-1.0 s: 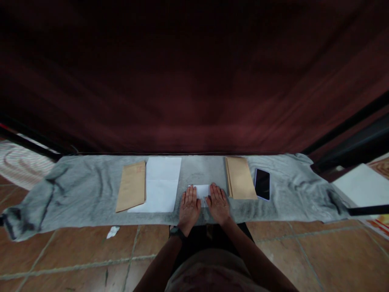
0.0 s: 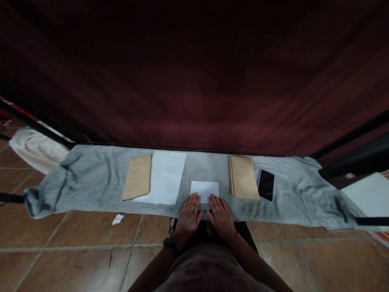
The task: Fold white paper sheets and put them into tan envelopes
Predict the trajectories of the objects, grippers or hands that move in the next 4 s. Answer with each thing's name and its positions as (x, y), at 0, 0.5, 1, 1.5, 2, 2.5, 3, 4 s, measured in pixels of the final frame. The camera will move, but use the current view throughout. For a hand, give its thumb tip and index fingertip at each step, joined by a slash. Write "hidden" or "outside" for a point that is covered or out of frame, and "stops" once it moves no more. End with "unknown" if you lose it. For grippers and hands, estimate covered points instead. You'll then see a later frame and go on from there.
left hand: (200, 212)/(200, 197) (206, 205)/(206, 191) (199, 197)/(198, 185) (202, 198)/(200, 186) (205, 204)/(207, 191) (200, 209)/(202, 195) (201, 204)/(200, 189) (200, 196)/(196, 183)
right hand: (209, 213)/(209, 199) (213, 212)/(213, 199) (210, 208)/(210, 196) (208, 196)/(208, 185) (208, 196)/(208, 185) (205, 200)/(204, 188) (213, 210)/(214, 196) (214, 185)/(211, 180)

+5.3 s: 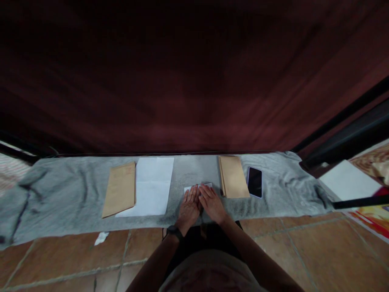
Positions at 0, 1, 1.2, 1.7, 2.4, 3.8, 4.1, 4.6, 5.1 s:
folded white paper sheet: (199, 195) (185, 205) (187, 205) (189, 204) (198, 200) (189, 204) (189, 206) (193, 204) (193, 204)
tan envelope: (120, 188) (120, 188) (120, 188) (120, 188) (120, 188) (110, 196) (133, 194) (169, 192) (179, 195)
left hand: (199, 203)/(202, 189) (199, 217)/(198, 200) (198, 220)/(198, 201) (197, 218)/(197, 201) (195, 209)/(193, 194) (111, 206)/(95, 208) (138, 204)/(137, 205) (168, 203)/(169, 203) (188, 216)/(186, 212)

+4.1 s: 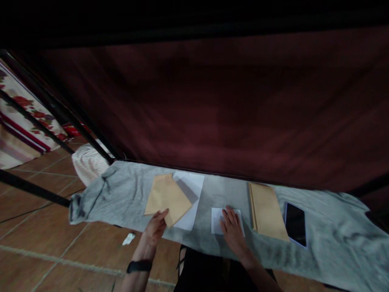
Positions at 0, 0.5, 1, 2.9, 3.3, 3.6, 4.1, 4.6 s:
folded white paper sheet: (226, 221) (240, 216) (240, 216) (240, 216) (240, 216) (240, 216) (240, 216) (235, 218)
tan envelope: (171, 200) (201, 207) (209, 212) (220, 233) (229, 239) (229, 239) (206, 220) (194, 219)
left hand: (174, 211)/(173, 212) (199, 217)/(198, 218) (216, 238)/(213, 233) (219, 247)/(230, 225) (221, 256)/(233, 230) (218, 249)/(232, 228) (198, 230)/(207, 207) (185, 230)/(191, 206)
right hand: (221, 222)/(220, 212) (215, 221)/(211, 216) (227, 216)/(223, 213) unknown

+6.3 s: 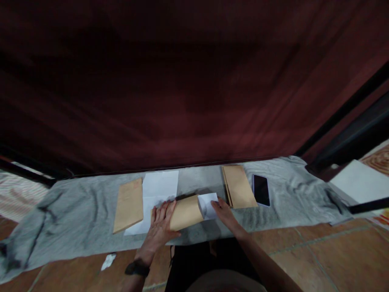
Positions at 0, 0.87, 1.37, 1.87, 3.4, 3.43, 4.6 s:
tan envelope: (179, 214) (189, 210) (192, 208) (198, 198) (204, 198) (207, 199) (201, 193)
left hand: (176, 230)/(175, 202) (186, 222)/(183, 198) (188, 222)/(186, 197) (192, 214)/(187, 209) (194, 210)/(195, 209) (194, 211)/(195, 210) (211, 197)/(211, 186)

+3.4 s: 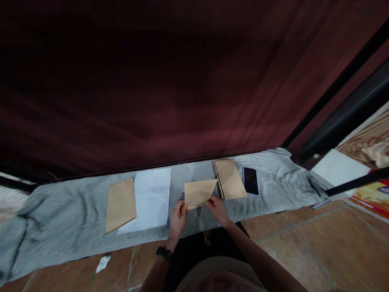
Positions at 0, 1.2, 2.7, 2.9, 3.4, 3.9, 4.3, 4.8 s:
left hand: (187, 205)/(188, 204) (203, 191)/(203, 181) (192, 222)/(194, 210) (189, 220)/(194, 212) (189, 214)/(192, 211) (187, 222)/(192, 212) (204, 223)/(205, 209) (192, 224)/(191, 211)
right hand: (206, 203)/(204, 202) (201, 209)/(198, 199) (204, 218)/(197, 208) (206, 216)/(199, 210) (203, 212)/(198, 209) (207, 221)/(201, 210) (209, 219)/(203, 209) (204, 220)/(199, 208)

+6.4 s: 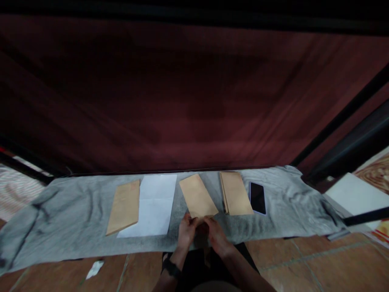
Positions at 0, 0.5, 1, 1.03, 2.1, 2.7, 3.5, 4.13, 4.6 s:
left hand: (200, 217)/(196, 218) (190, 222)/(190, 221) (203, 194)/(202, 183) (202, 193)/(202, 182) (203, 238)/(203, 219) (203, 241)/(205, 224) (204, 217)/(204, 204) (204, 197)/(204, 188) (205, 241)/(203, 221)
right hand: (206, 217)/(195, 220) (203, 234)/(199, 221) (204, 234)/(199, 221) (204, 234)/(198, 221) (207, 231)/(201, 220) (196, 192)/(197, 183) (207, 233)/(204, 219) stops

